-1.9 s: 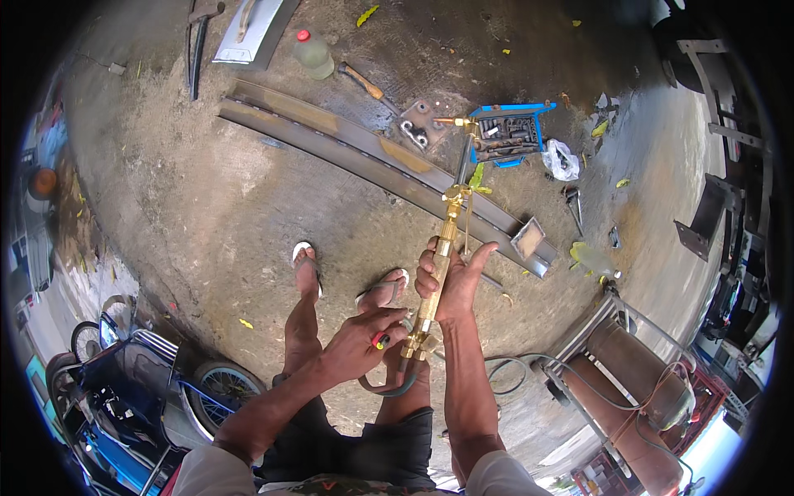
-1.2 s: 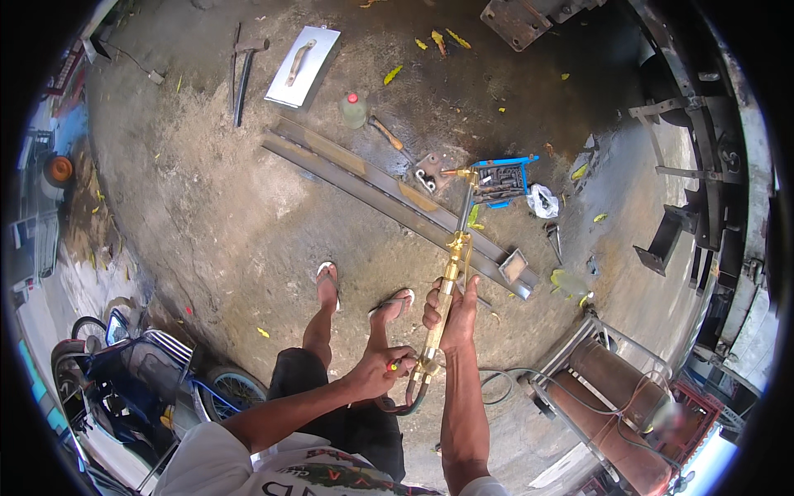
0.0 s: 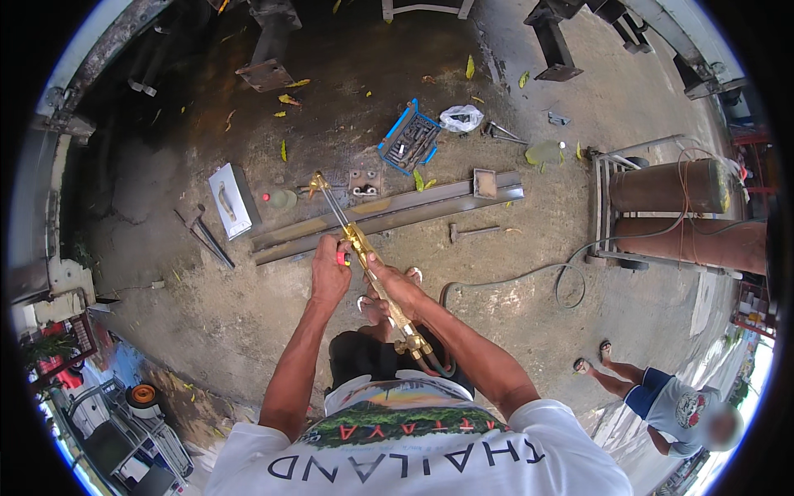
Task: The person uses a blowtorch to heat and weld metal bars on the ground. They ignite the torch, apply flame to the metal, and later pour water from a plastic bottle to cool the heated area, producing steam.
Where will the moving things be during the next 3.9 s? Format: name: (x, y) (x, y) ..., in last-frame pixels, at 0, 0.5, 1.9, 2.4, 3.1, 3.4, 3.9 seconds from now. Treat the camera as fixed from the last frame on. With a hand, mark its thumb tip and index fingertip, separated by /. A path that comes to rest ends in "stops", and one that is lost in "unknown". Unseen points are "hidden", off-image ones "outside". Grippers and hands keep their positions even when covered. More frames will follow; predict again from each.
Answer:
brass cutting torch: (367, 260) (317, 267) (268, 308) (277, 299) (325, 258) (328, 261) (315, 261)
pink lighter: (344, 258) (299, 278) (263, 316) (269, 307) (314, 259) (317, 265) (304, 264)
clear plastic bottle with red cap: (280, 198) (280, 198) (273, 188) (293, 191) (340, 250) (345, 250) (336, 248)
left hand: (345, 246)/(341, 239) (307, 264)/(331, 268) (267, 311)/(279, 308) (274, 301)/(287, 298) (318, 251)/(331, 254) (322, 257)/(335, 258) (309, 258)/(326, 255)
right hand: (371, 251)/(367, 283) (312, 286)/(311, 286) (274, 203)/(281, 180) (297, 204)/(304, 187) (341, 248)/(350, 252) (346, 243)/(354, 254) (338, 238)/(342, 252)

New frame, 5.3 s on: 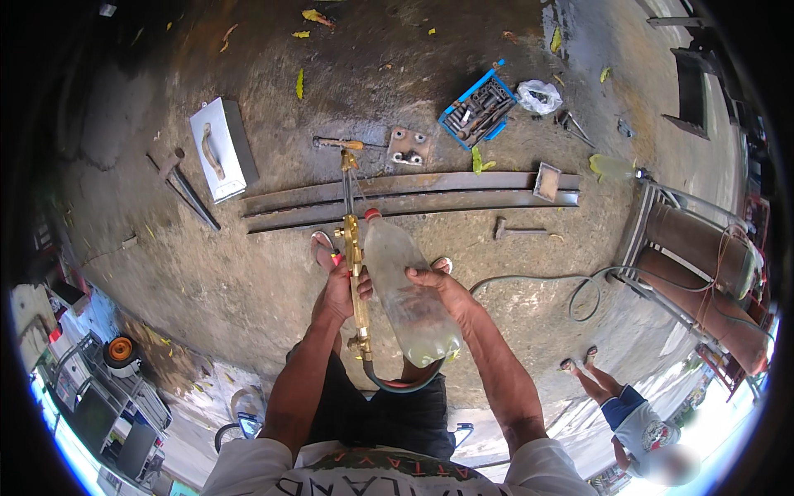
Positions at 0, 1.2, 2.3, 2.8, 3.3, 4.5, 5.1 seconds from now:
brass cutting torch: (355, 260) (352, 338) (404, 407) (430, 403) (459, 403) (483, 375) (525, 377)
pink lighter: (337, 259) (331, 347) (402, 421) hidden hidden (479, 384) (527, 388)
clear plastic bottle with red cap: (408, 286) (494, 315) (543, 374) (579, 379) (593, 364) (620, 339) (627, 302)
left hand: (348, 252)/(363, 262) (329, 337)/(352, 310) (407, 417)/(410, 417) (431, 406)/(440, 406) (459, 403)/(468, 399) (482, 375)/(489, 377) (526, 381)/(534, 379)
right hand: (410, 268)/(398, 275) (487, 293)/(468, 295) (539, 345)/(521, 338) (570, 357)/(549, 349) (585, 340)/(562, 335) (610, 311)/(590, 307) (610, 283)/(590, 284)

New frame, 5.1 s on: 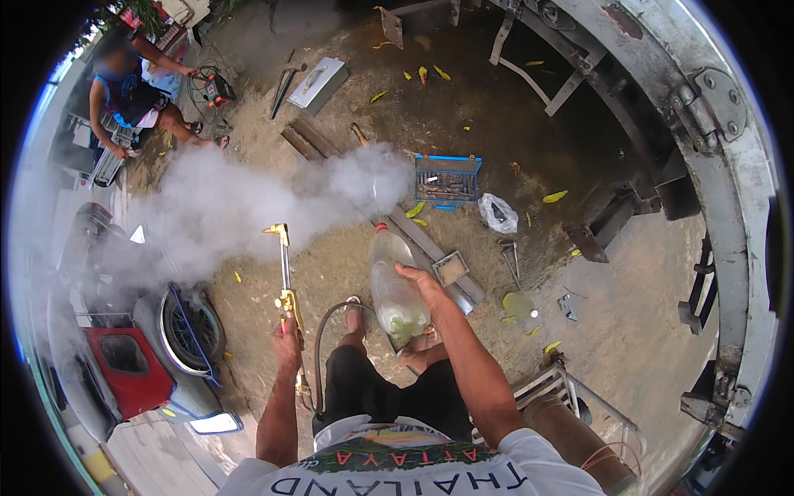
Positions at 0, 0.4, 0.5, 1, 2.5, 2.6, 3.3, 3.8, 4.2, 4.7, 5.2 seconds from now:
brass cutting torch: (290, 312) (329, 283) (338, 282) (359, 306) (374, 263) (374, 262) (372, 262) (380, 264) (381, 263) (385, 266) (401, 278)
pink lighter: (283, 324) (321, 293) (331, 292) (351, 309) (365, 266) (365, 267) (363, 269) (372, 269) (373, 266) (376, 270) (391, 282)
clear plastic bottle with red cap: (396, 284) (412, 281) (413, 281) (362, 260) (327, 134) stops
left hand: (287, 313)/(295, 329) (326, 283)/(334, 298) (335, 281)/(344, 293) (352, 302)/(364, 310) (370, 262)/(376, 270) (372, 262)/(378, 269) (370, 264)/(377, 269) (377, 264)/(382, 274) (380, 261)/(385, 270) (384, 264)/(385, 273) (400, 278)/(400, 286)
right hand: (395, 264)/(387, 272) (410, 266)/(405, 270) (408, 269)/(405, 269) (373, 279)/(382, 260) (354, 251)/(354, 234) (358, 252)/(359, 236) (362, 257)/(360, 242) (378, 263)/(380, 246) (425, 307)/(434, 305) (447, 309)/(450, 311) (476, 278)/(481, 272)

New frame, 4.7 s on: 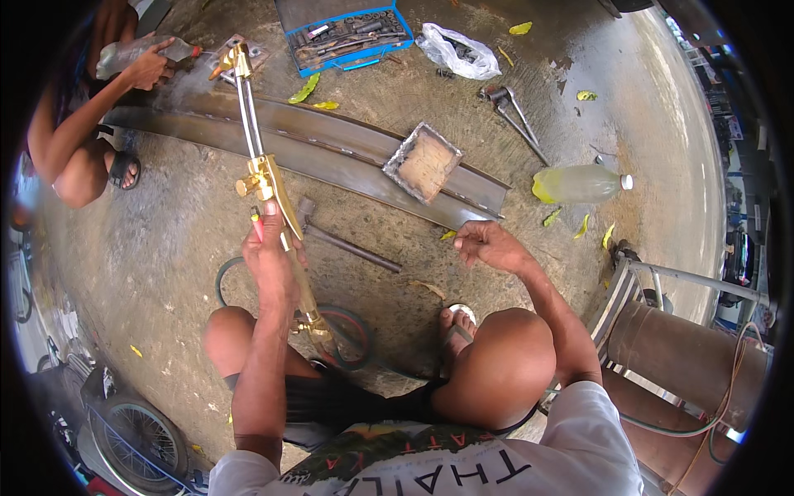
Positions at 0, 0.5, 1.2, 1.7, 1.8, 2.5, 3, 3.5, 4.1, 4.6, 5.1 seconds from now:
brass cutting torch: (275, 205) (324, 212) (341, 246) (341, 267) (337, 272) (336, 276) (350, 265) (363, 263) (311, 299) (421, 259) (585, 234)
pink lighter: (258, 226) (301, 235) (322, 270) (321, 293) (319, 300) (319, 303) (332, 296) (353, 299) (277, 341) (416, 319) (376, 204)
left hand: (269, 201)/(285, 223) (318, 212)/(331, 236) (336, 249)/(352, 269) (334, 273)/(348, 290) (333, 277)/(347, 292) (330, 284)/(347, 301) (344, 275)/(358, 296) (364, 273)/(373, 281) (290, 316)/(299, 291) (421, 316)/(425, 312) (388, 204)/(382, 212)
right hand: (455, 244)/(459, 245) (477, 163)/(478, 153) (455, 139)/(454, 141) (428, 124)/(427, 130) (427, 130)/(426, 134) (432, 139)/(431, 142) (438, 138)/(439, 140) (436, 284)/(365, 297) (394, 261)/(364, 351) (488, 248)/(443, 306) (616, 275)/(562, 294)

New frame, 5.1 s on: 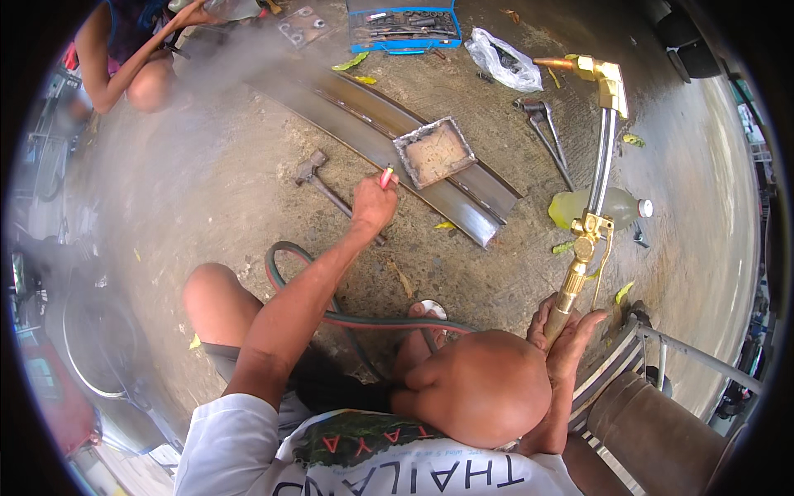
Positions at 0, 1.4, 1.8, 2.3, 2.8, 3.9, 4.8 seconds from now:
brass cutting torch: (583, 254) (554, 271) (550, 268) (544, 267) (543, 266) (558, 233) (554, 191)
pink lighter: (386, 179) (382, 156) (384, 154) (385, 154) (384, 155) (512, 260) (470, 295)
left hand: (396, 181)/(390, 189) (400, 163)/(396, 172) (400, 161)/(399, 171) (402, 160)/(401, 166) (402, 160)/(401, 166) (540, 261)/(548, 251) (491, 299)/(488, 291)
right hand: (609, 311)/(542, 317) (579, 326)/(515, 332) (575, 323)/(512, 328) (568, 323)/(506, 324) (571, 322)/(507, 328) (584, 286)/(519, 276) (588, 216)/(525, 223)

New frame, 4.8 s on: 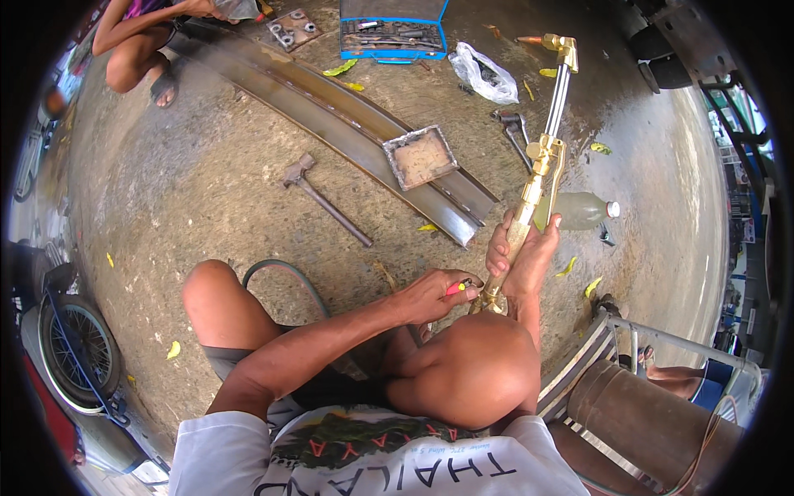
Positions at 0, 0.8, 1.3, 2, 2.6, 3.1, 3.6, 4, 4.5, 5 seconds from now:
brass cutting torch: (533, 192) (523, 215) (492, 208) (478, 201) (475, 197) (467, 196) (472, 204) (476, 196) (467, 198) (465, 198)
pink lighter: (457, 289) (453, 291) (418, 92) (426, 63) (417, 104) (398, 68) (482, 176) (415, 91) (408, 56) (416, 104)
left hand: (478, 290)/(473, 285) (472, 293)/(447, 314) (412, 99)/(400, 90) (450, 54)/(423, 82) (435, 120)/(421, 125) (423, 89)/(407, 95) (488, 162)/(462, 154) (427, 97)/(410, 109) (442, 55)/(398, 64) (434, 122)/(417, 123)
right hand: (564, 213)/(507, 220) (546, 242)/(497, 251) (523, 234)/(468, 247) (511, 227)/(453, 244) (508, 223)/(451, 240) (501, 222)/(446, 242) (506, 217)/(452, 236) (509, 221)/(455, 239) (503, 224)/(448, 244) (500, 223)/(446, 245)

